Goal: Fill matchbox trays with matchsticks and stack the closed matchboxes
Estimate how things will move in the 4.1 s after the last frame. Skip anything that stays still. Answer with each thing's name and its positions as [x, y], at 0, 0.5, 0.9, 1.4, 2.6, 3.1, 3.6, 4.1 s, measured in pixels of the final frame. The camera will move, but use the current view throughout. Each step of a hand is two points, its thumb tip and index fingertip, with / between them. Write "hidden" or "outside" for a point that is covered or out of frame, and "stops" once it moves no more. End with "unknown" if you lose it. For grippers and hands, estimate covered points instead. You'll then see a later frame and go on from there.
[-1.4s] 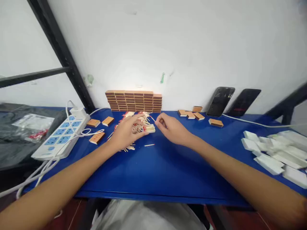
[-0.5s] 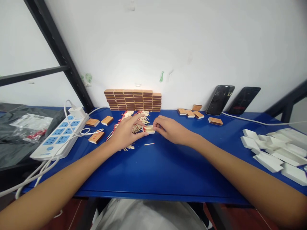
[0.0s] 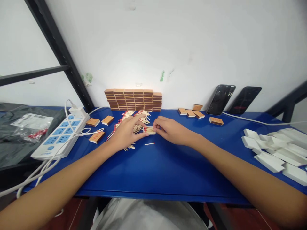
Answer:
left hand: [150, 135]/[148, 115] [151, 138]/[150, 119] [149, 140]/[151, 123] stops

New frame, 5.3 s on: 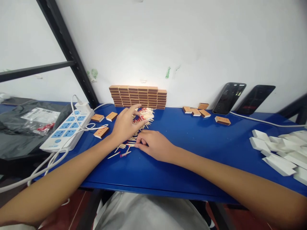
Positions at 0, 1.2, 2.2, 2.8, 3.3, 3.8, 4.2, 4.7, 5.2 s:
white matchbox tray filled with matches: [148, 116] [149, 118] [152, 127] [150, 122] stops
left hand: [147, 121]/[142, 106] [147, 123]/[144, 107] [152, 132]/[153, 112] [148, 127]/[147, 110] stops
right hand: [137, 145]/[139, 147] [131, 157]/[131, 154] [155, 127]/[155, 129] [153, 143]/[155, 144] [151, 134]/[148, 138] [154, 140]/[154, 141] [153, 139]/[153, 140] [154, 138]/[154, 139] [155, 138]/[156, 139]

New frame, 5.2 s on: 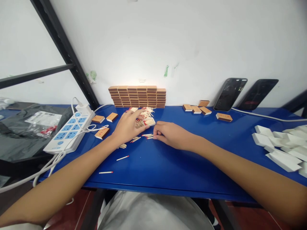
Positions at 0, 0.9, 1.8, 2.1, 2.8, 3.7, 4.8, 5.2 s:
white matchbox tray filled with matches: [150, 122] [153, 129] [154, 131] [154, 131] [155, 130] [154, 129] [154, 125] [152, 122]
orange matchbox sleeve: [187, 108] [187, 108] [187, 108] [187, 108] [187, 107] [184, 120] [165, 122] [163, 119]
left hand: [148, 126]/[147, 109] [153, 134]/[153, 115] [154, 136]/[155, 118] [155, 136]/[155, 118] [154, 135]/[154, 119] [153, 134]/[154, 118] [152, 129]/[150, 111] [151, 127]/[148, 110]
right hand: [156, 137]/[157, 138] [156, 128]/[157, 130] [158, 129]/[158, 132] [158, 129]/[157, 132] [184, 105]/[186, 105] [180, 114]/[181, 109] [164, 128]/[164, 122] [162, 125]/[161, 117]

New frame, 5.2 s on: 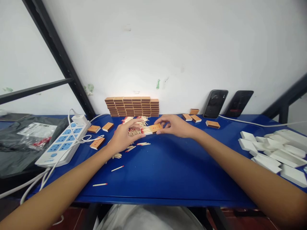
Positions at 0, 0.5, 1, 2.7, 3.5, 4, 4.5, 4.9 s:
orange matchbox sleeve: [155, 128] [147, 138] [159, 99] [154, 98] stops
white matchbox tray: hidden hidden hidden [244, 131] [167, 145] [146, 136] [141, 127] [144, 132]
red-tipped matchstick: hidden hidden hidden hidden hidden hidden [141, 146] [151, 145]
left hand: [145, 136]/[143, 120] [148, 151]/[145, 124] [144, 134]/[144, 124] [145, 136]/[146, 133] [148, 142]/[147, 134] [148, 144]/[146, 136] [141, 132]/[139, 124] [144, 138]/[142, 129]
right hand: [156, 134]/[155, 126] [149, 146]/[144, 136] [159, 102]/[161, 98] [238, 121]/[238, 118] [169, 152]/[168, 143] [150, 141]/[147, 134] [146, 145]/[148, 145] [155, 138]/[158, 141]

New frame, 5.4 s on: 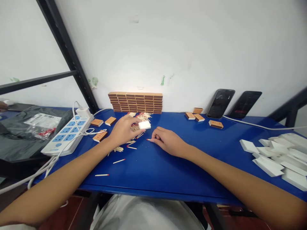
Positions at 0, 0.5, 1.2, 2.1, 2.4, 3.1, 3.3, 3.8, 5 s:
white matchbox tray: [144, 125] [149, 132] [145, 129] [148, 131] [149, 132] [149, 130] [149, 130] [148, 129] [147, 126]
red-tipped matchstick: [150, 140] [151, 133] hidden hidden hidden hidden hidden hidden hidden
left hand: [144, 130]/[141, 123] [149, 138]/[148, 131] [147, 134]/[146, 126] [149, 137]/[148, 128] [150, 138]/[148, 128] [149, 136]/[148, 127] [149, 137]/[147, 127] [149, 135]/[147, 125] [147, 134]/[144, 124]
right hand: [151, 140]/[153, 140] [155, 132]/[156, 134] [151, 130]/[151, 133] [155, 132]/[156, 136] [156, 134]/[157, 137] [154, 132]/[155, 136] [154, 132]/[156, 136] [152, 129]/[152, 131] [153, 126]/[153, 127]

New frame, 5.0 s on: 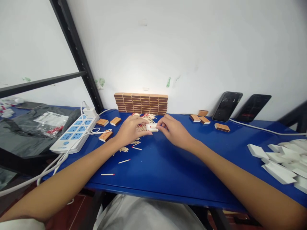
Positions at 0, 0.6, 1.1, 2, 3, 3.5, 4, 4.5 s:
white matchbox tray: [152, 127] [147, 121] [148, 122] [149, 124] [148, 123] [149, 124] [152, 128] [155, 129]
red-tipped matchstick: [108, 174] [108, 174] [108, 174] [108, 174] [119, 166] [150, 145] [164, 132] hidden
left hand: [152, 135]/[149, 124] [148, 126]/[144, 120] [149, 128]/[145, 121] [149, 129]/[146, 122] [150, 128]/[145, 121] [151, 129]/[146, 122] [152, 134]/[148, 126] [157, 136]/[153, 126]
right hand: [159, 127]/[158, 128] [144, 142]/[144, 141] [144, 148]/[146, 149] [135, 154]/[135, 151] [121, 165]/[125, 164] [153, 144]/[150, 143] [161, 127]/[159, 128] [158, 126]/[158, 125]

